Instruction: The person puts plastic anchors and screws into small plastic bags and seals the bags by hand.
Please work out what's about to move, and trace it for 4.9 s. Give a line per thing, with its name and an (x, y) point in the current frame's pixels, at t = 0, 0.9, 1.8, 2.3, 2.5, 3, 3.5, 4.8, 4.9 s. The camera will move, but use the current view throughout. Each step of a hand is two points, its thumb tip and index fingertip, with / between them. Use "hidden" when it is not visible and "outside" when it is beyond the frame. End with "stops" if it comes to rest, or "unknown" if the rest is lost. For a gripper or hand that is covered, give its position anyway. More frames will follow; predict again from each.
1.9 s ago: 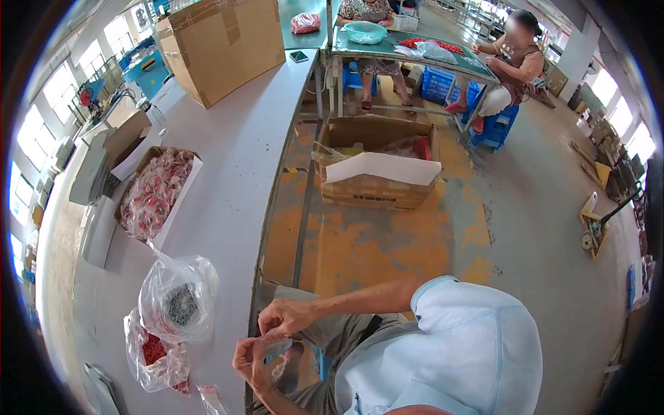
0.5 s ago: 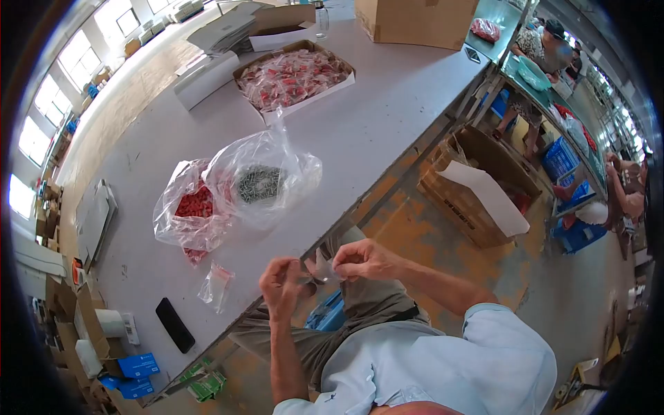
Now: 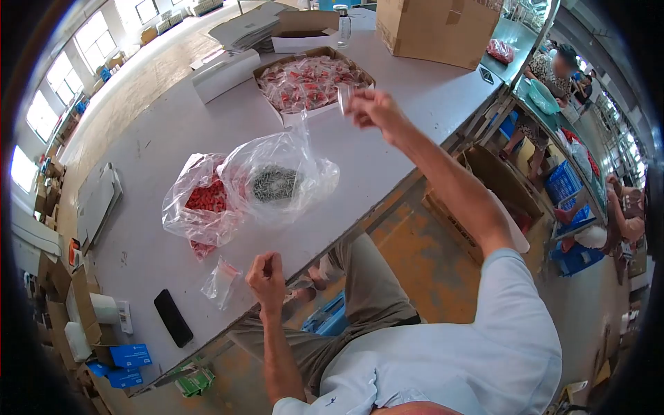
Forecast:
small clear zip bag: hidden hidden hidden (224, 266) (224, 263) (245, 278) (296, 269) (311, 275) (314, 277)
left hand: (275, 255)/(274, 258) (221, 300)/(218, 297) (221, 294)/(218, 289) (221, 291)/(216, 288) (220, 292)/(217, 290) (248, 288)/(239, 280) (296, 277)/(293, 274) (311, 275)/(307, 282) (316, 277)/(313, 281)
right hand: (350, 104)/(348, 109) (243, 263)/(241, 262) (224, 270)/(229, 270) (228, 257)/(227, 255) (229, 253)/(226, 250) (261, 279)/(255, 278) (310, 275)/(305, 267) (320, 275)/(319, 272) (321, 273)/(322, 274)

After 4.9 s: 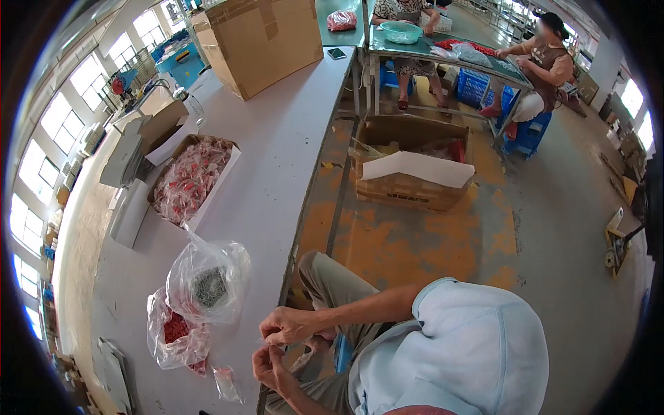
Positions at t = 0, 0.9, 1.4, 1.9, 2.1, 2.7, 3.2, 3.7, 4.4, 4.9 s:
small clear zip bag: (270, 347) (254, 350) (260, 368) outside outside outside outside outside (254, 379) (257, 365)
left hand: (273, 345)/(273, 349) (252, 357)/(253, 356) (253, 368)/(253, 369) outside outside outside outside outside (251, 380)/(251, 379) (250, 367)/(252, 366)
right hand: (271, 342)/(274, 341) (259, 351)/(259, 352) (251, 365)/(252, 363) outside outside outside outside (252, 414)/(253, 413) (248, 378)/(256, 377) (250, 360)/(254, 360)

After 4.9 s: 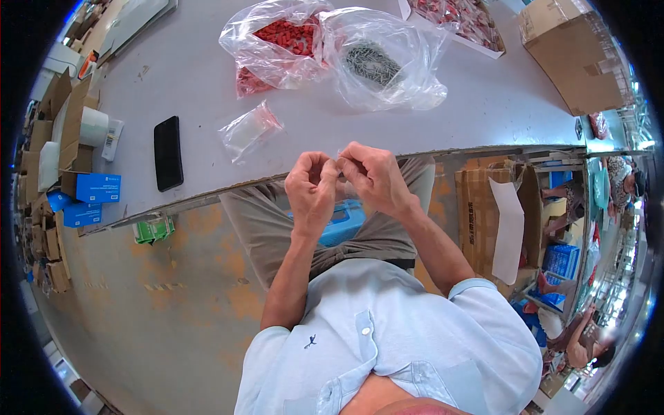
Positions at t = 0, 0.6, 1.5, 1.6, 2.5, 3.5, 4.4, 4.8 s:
small clear zip bag: (339, 171) (348, 168) (359, 165) (357, 157) (352, 118) (347, 112) (344, 103) (344, 104)
left hand: (327, 161)/(328, 163) (344, 169)/(347, 159) (346, 172)/(344, 166) (341, 166)/(341, 160) (341, 123)/(340, 118) (343, 117)/(346, 106) (332, 109)/(333, 104) (334, 108)/(335, 101)
right hand: (345, 161)/(346, 164) (358, 153)/(359, 160) (371, 160)/(369, 163) (378, 142)/(374, 141) (378, 51)/(380, 57) (353, 102)/(351, 96) (369, 68)/(368, 63) (360, 78)/(355, 75)

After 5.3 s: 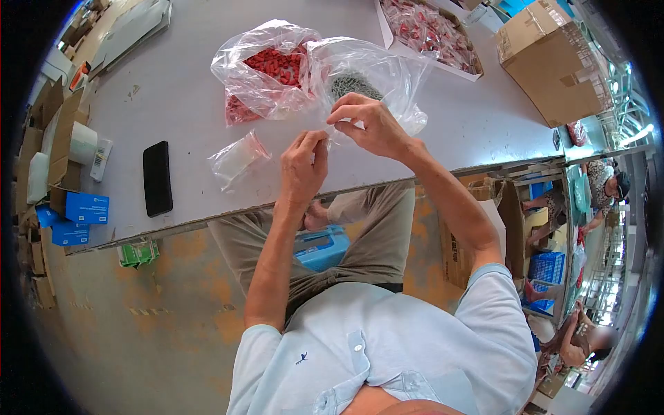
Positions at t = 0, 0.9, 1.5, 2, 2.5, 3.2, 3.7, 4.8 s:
right hand: (337, 127)/(331, 121) (288, 81)/(281, 77) (287, 79)/(285, 72) (284, 67)/(282, 65) (333, 125)/(332, 120) (315, 86)/(315, 83) (288, 77)/(283, 74) (343, 132)/(338, 121)

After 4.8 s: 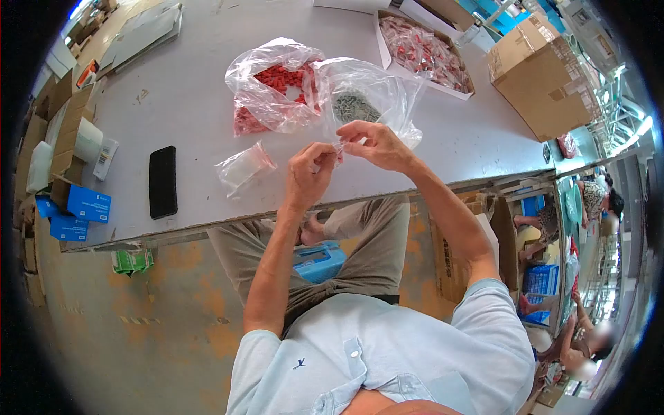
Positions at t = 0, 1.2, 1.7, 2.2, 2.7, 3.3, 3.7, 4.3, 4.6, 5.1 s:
small clear zip bag: (338, 150) (342, 165) (341, 172) (343, 168) (348, 166) (351, 172) (349, 170) (345, 174) (458, 66) hidden
left hand: (329, 154)/(332, 150) (339, 158)/(337, 151) (339, 164)/(338, 161) (342, 162)/(340, 161) (338, 160)/(334, 161) (342, 164)/(339, 164) (334, 161)/(332, 160) (332, 154)/(332, 156) (332, 155)/(332, 157) (333, 170)/(329, 169)
right hand: (346, 145)/(341, 135) (351, 155)/(347, 156) (352, 163)/(350, 160) (356, 162)/(353, 159) (359, 164)/(357, 161) (354, 169)/(353, 168) (363, 166)/(360, 169) (360, 174)/(357, 174) (463, 71)/(455, 70) (355, 165)/(348, 161)

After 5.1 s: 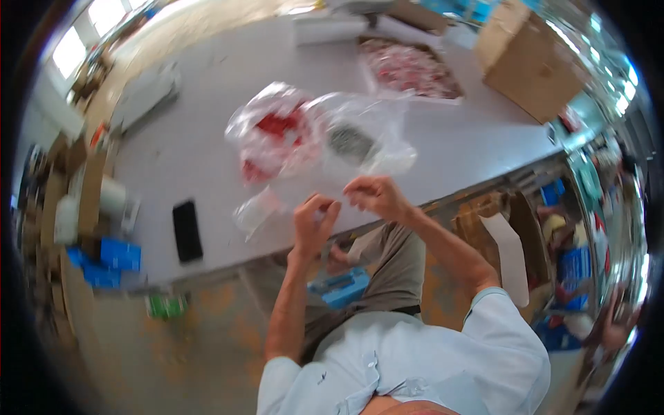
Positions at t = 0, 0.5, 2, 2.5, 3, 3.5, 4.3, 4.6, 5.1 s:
small clear zip bag: hidden hidden (291, 199) (303, 201) (328, 218) (340, 227) (330, 222) stops
left hand: (334, 203)/(331, 203) (250, 224)/(249, 217) (264, 217)/(249, 206) (301, 212)/(300, 206) (313, 215)/(313, 210) (328, 228)/(328, 226) stops
right hand: (352, 196)/(345, 193) (284, 193)/(280, 190) (289, 204)/(293, 197) (317, 214)/(314, 201) (331, 207)/(327, 207) (339, 220)/(337, 219) (333, 216)/(330, 217) (334, 217)/(332, 218) (331, 218)/(336, 222)

